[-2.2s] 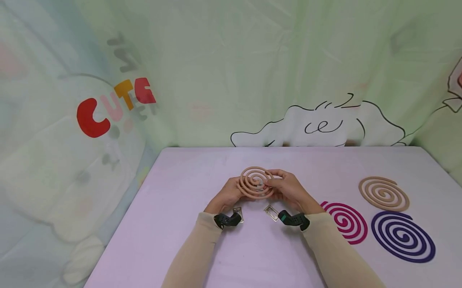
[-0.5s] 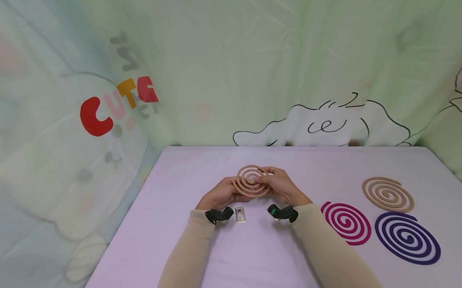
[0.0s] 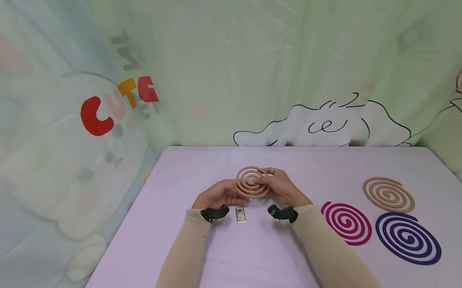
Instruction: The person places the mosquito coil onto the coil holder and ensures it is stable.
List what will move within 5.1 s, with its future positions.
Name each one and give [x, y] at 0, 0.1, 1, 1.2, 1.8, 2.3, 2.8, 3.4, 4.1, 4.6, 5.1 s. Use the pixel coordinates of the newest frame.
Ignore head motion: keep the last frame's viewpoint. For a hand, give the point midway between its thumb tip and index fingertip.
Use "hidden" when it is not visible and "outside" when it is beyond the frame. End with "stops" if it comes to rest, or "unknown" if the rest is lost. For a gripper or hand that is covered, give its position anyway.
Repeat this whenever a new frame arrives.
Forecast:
left hand: [255, 188] [255, 184] [252, 173] [250, 175] [261, 185] [262, 180] [264, 179] [264, 180] [261, 180] stops

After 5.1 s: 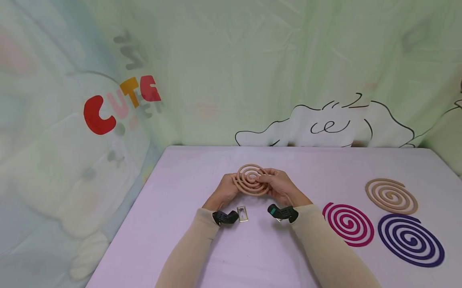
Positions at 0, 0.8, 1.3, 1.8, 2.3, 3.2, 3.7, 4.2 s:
left hand: [260, 180] [256, 178] [257, 179] [257, 179] [255, 177] [255, 177] [250, 176] [245, 175]
right hand: [267, 175] [266, 177] [265, 177] [264, 179] [265, 179] [266, 179] [271, 178] [289, 179]

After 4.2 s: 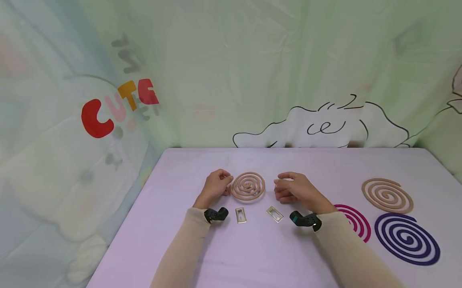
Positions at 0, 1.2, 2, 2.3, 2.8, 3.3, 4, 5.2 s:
small metal coil holder: hidden [278, 186] [283, 190] [283, 191] [285, 191] stops
left hand: [243, 176] [286, 177] [291, 186] [292, 187] [294, 189] stops
right hand: [286, 180] [290, 185] [294, 187] [294, 186] [294, 185] [298, 182] stops

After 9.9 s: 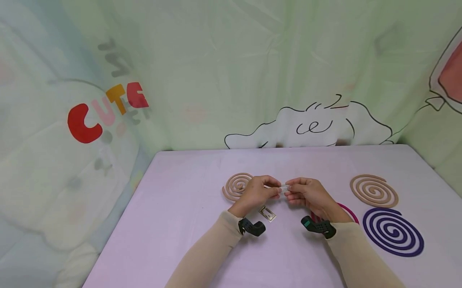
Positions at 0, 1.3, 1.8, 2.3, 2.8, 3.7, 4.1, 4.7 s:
right hand: [296, 185] [299, 188] [300, 188] [302, 189] [325, 184] [354, 198] [352, 207] [350, 212]

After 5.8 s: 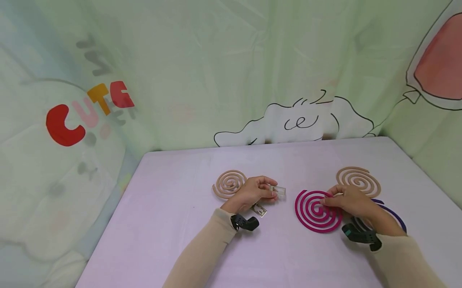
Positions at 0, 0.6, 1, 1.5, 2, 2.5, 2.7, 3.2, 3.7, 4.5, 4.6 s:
magenta mosquito coil: [318, 210] [314, 205] [309, 199] [302, 194] [296, 190] [293, 189] [290, 188] [282, 187] [278, 185] stops
right hand: [333, 200] [328, 195] [322, 190] [315, 186] [311, 182] [309, 181] [305, 179] [299, 178] [294, 177] stops

